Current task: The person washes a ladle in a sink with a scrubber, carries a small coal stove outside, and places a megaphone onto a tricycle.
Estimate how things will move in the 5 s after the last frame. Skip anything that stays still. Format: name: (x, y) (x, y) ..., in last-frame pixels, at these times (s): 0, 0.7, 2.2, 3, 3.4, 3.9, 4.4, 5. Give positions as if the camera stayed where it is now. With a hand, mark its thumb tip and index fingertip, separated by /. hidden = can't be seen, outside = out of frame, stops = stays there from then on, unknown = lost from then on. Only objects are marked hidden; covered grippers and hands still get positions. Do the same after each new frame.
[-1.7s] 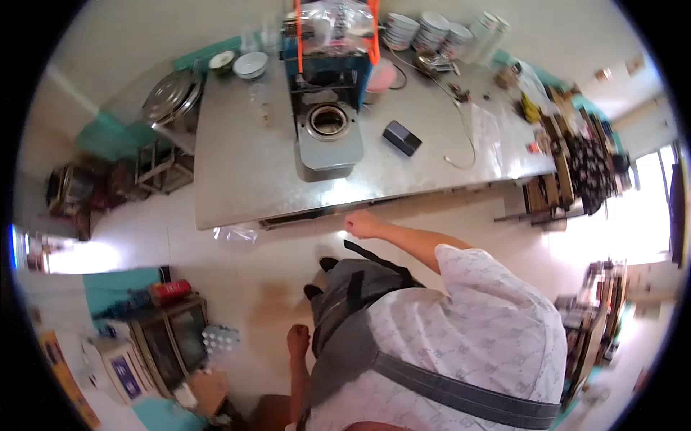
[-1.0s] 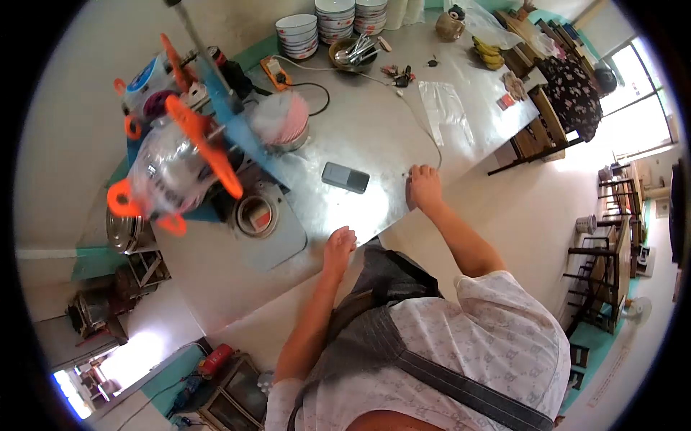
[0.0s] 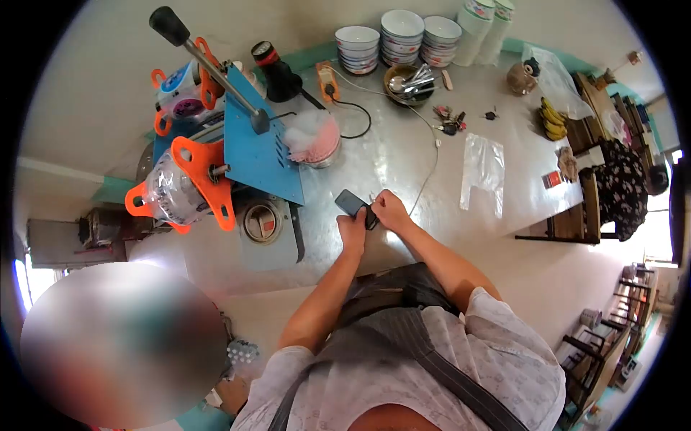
dark phone-like device: (356, 209) (396, 190) (413, 192) (414, 190) stops
white charging cable: (428, 178) (486, 163) (496, 177) (473, 175) (471, 192) stops
left hand: (360, 207)/(351, 215) (383, 189)/(395, 183) (410, 191)/(416, 194) (424, 193)/(412, 194) (406, 198)/(409, 203) (365, 253)/(366, 263) (350, 278)/(346, 285) (345, 294)/(341, 302)
right hand: (374, 203)/(378, 203) (434, 198)/(433, 197) (443, 208)/(447, 207) (456, 237)/(456, 227) (460, 217)/(459, 214) (453, 219)/(458, 219) (430, 251)/(438, 251) (423, 251)/(431, 249)

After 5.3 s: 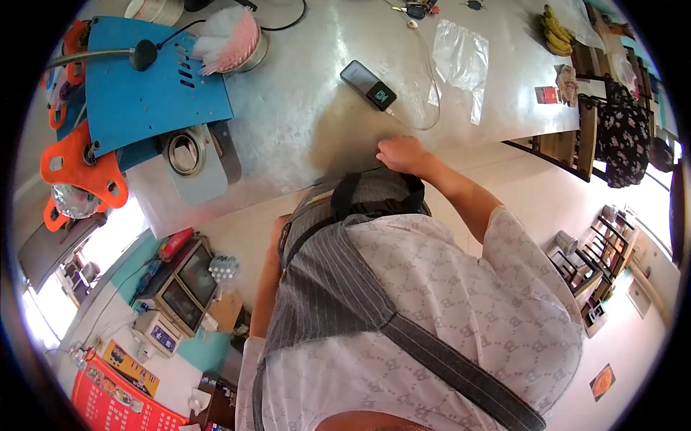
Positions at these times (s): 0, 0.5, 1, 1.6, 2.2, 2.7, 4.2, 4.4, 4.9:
white charging cable: (438, 103) (439, 91) (436, 80) hidden hidden (434, 89) (434, 89) hidden hidden
black megaphone with red band: outside outside outside outside outside (507, 6) (485, 156) (485, 156) hidden
left hand: (300, 220)/(297, 222) (303, 228)/(301, 231) (306, 230)/(306, 235) (318, 225)/(318, 232) (313, 226)/(316, 228) (296, 216)/(295, 223) (273, 290)/(278, 294) (266, 295)/(272, 299) (217, 292)/(224, 296)
right hand: (380, 158)/(388, 154) (389, 124)/(404, 122) (401, 110)/(412, 107) outside outside (522, 31)/(529, 34) (285, 177)/(294, 173) (210, 244)/(213, 238) (143, 266)/(145, 259)

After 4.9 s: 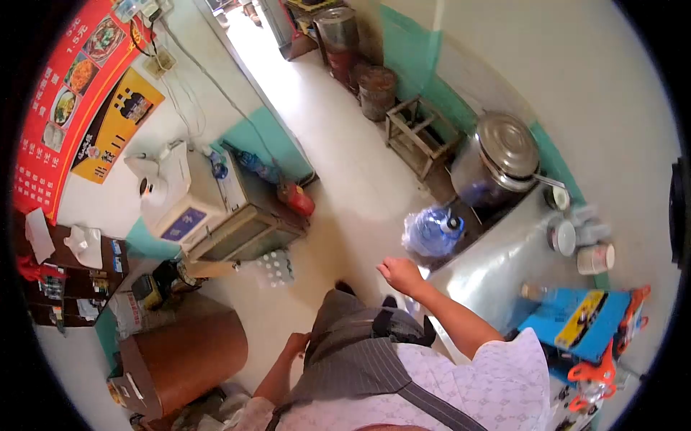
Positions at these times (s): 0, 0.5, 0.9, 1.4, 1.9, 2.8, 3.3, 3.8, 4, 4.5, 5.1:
steel pot with lid: (338, 29) (338, 29) (338, 29) (338, 29) (338, 29) (336, 28) (338, 22) (360, 40) (368, 50) stops
left hand: (315, 339)/(307, 342) (282, 206)/(277, 217) (314, 123)/(310, 133) (297, 77)/(296, 86) (286, 47)/(282, 54) (325, 15)/(325, 22) (330, 8)/(330, 16) (352, 25)/(351, 33) (360, 40)/(356, 45) (366, 36)/(362, 43) (346, 49)/(348, 51)
right hand: (380, 268)/(387, 269) (366, 161)/(375, 170) (367, 89)/(375, 96) (339, 41)/(345, 42) (340, 23)/(344, 26) (356, 20)/(354, 30) (361, 19)/(359, 31) (389, 44)/(384, 56) (398, 56)/(393, 63) (404, 66)/(399, 71) (386, 48)/(383, 52)

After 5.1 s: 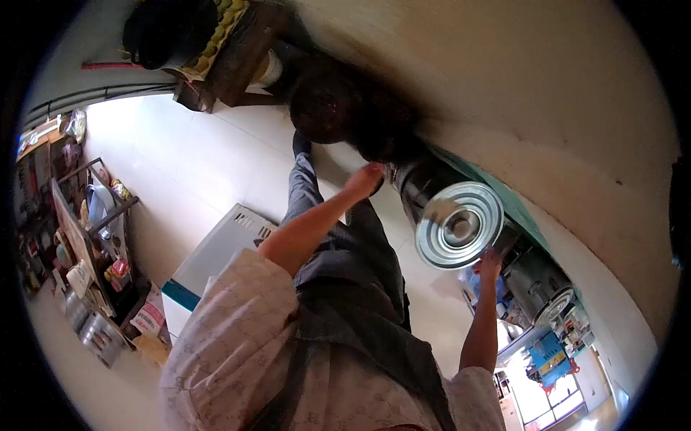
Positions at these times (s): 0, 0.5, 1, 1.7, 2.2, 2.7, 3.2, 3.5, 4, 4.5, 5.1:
iron coal tongs: (200, 98) (200, 98) (207, 102) (289, 178) (317, 147) (314, 131) (310, 126) (307, 126) (313, 116) (343, 135) (386, 113)
dark honeycomb coal briquette: (327, 107) (327, 107) (327, 107) (327, 107) (327, 107) (327, 107) (328, 108) (328, 106) (334, 106) (370, 104) (387, 111)
left hand: (380, 179)/(380, 173) (191, 109)/(199, 114) (191, 103)/(204, 103) (272, 208)/(270, 201) (206, 189)/(209, 184) (178, 192)/(183, 192) (185, 194)/(191, 194) (184, 192)/(189, 192) (179, 190)/(185, 191) (196, 173)/(197, 175) (220, 217)/(221, 220)
right hand: (487, 247)/(481, 254) (346, 212)/(350, 214) (314, 177)/(320, 182) (280, 178)/(276, 198) (317, 177)/(322, 170) (312, 157)/(322, 149) (311, 146)/(318, 142) (306, 148)/(314, 145) (310, 138)/(314, 137) (351, 155)/(360, 156) (385, 123)/(386, 126)

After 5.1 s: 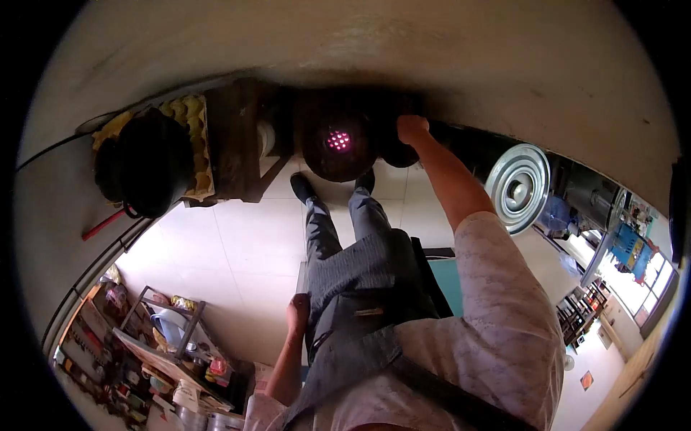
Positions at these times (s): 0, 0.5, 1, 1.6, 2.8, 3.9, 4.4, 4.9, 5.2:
iron coal tongs: (398, 122) (396, 118) (401, 163) (342, 167) (355, 185) (417, 167) (413, 162) (411, 158) (418, 160)
glowing honeycomb coal briquette: (338, 140) (338, 140) (338, 140) (338, 140) (342, 150) (401, 145) (400, 142) stops
left hand: (305, 296)/(306, 297) (308, 300)/(310, 299) (288, 290)/(290, 292) (264, 291)/(268, 293) (263, 281)/(264, 283) (277, 287)/(278, 289) (285, 298)/(285, 295) (283, 299)/(283, 296) (286, 294)/(286, 295)
right hand: (403, 132)/(406, 134) (401, 124)/(404, 127) (405, 171)/(414, 157) (351, 189)/(354, 182) (369, 208)/(374, 203) (416, 178)/(419, 173) (414, 172)/(414, 171) (414, 171)/(414, 168) (422, 173)/(423, 169)

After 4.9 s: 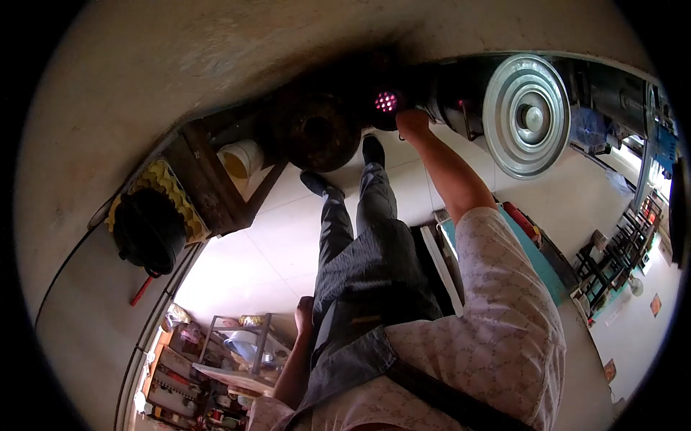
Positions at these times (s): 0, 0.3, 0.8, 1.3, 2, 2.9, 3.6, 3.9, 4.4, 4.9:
iron coal tongs: (398, 117) (402, 118) (381, 75) (363, 68) (357, 75) (385, 84) (428, 151) (422, 144) (398, 126) (389, 116)
dark honeycomb coal briquette: hidden hidden hidden hidden hidden (353, 75) (410, 131) (410, 122) (398, 111) (397, 107)
left hand: (313, 304)/(314, 300) (313, 299)/(315, 299) (323, 296)/(326, 297) (339, 297)/(342, 296) (345, 296)/(347, 295) (329, 292)/(331, 293) (308, 285)/(306, 287) stops
right hand: (406, 130)/(406, 127) (412, 131)/(412, 126) (395, 83)/(395, 80) (377, 69)/(378, 68) (373, 79)/(374, 76) (386, 98)/(399, 91) (413, 152)/(433, 152) (412, 144)/(424, 151) (386, 127)/(393, 129) (380, 115)/(386, 125)

